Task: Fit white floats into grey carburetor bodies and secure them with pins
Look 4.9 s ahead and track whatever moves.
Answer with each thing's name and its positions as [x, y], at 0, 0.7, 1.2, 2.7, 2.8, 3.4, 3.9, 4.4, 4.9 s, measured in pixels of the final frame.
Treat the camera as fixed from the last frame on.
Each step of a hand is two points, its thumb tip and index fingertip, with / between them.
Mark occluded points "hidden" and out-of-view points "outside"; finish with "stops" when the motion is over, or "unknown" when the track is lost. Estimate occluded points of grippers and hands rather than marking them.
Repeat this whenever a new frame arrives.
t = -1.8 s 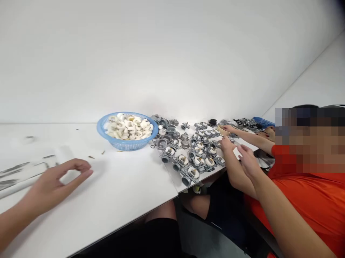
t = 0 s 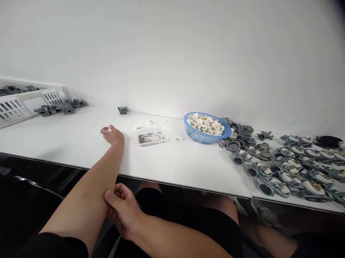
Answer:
grey carburetor body: [123, 110] [123, 110] [123, 110] [123, 110] [123, 110] [124, 109] [124, 110] [112, 123] [155, 148]
left hand: [109, 127]/[107, 128] [110, 125]/[110, 125] [115, 121]/[116, 122] [114, 119]/[114, 120] [115, 119]/[114, 119] [127, 113]/[118, 106] [128, 113]/[122, 111] [119, 124]/[111, 124] [157, 146]/[154, 146]
right hand: [106, 193]/[111, 189] [110, 187]/[111, 188] [113, 171]/[116, 174] [112, 164]/[120, 167] [115, 164]/[121, 162] [132, 172]/[133, 166] [134, 168]/[132, 163] [138, 159]/[138, 159] [165, 158]/[167, 156]

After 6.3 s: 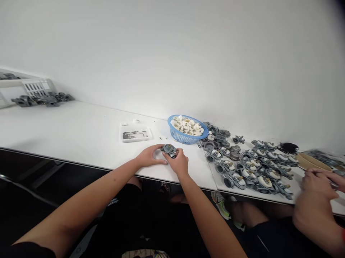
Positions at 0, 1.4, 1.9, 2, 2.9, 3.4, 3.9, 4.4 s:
grey carburetor body: [169, 151] [166, 147] stops
left hand: [166, 162]/[165, 144] [165, 150]/[166, 143] [162, 149]/[166, 139] [162, 149]/[166, 139] [162, 150]/[165, 140] [164, 150]/[165, 141] [163, 149]/[165, 139] [167, 143]/[168, 138]
right hand: [164, 152]/[174, 151] [176, 144]/[180, 142] [187, 131]/[186, 127] [186, 132]/[186, 128] [172, 136]/[174, 138] [172, 139]/[173, 138] [173, 138]/[178, 137] [170, 140]/[175, 141]

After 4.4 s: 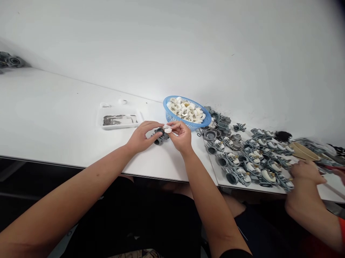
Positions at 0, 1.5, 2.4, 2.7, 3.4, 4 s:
white plastic float: [168, 130] [163, 133] [162, 132] [162, 132] [160, 131] [159, 129]
left hand: [162, 133]/[164, 126] [164, 142]/[164, 127] [164, 141]/[162, 128] [165, 141]/[162, 128] [163, 140]/[159, 128] [164, 143]/[159, 127]
right hand: [166, 130]/[172, 130] [163, 136]/[165, 125] [163, 136]/[167, 134] [163, 137]/[165, 133] [159, 140]/[161, 128] [160, 138]/[163, 127]

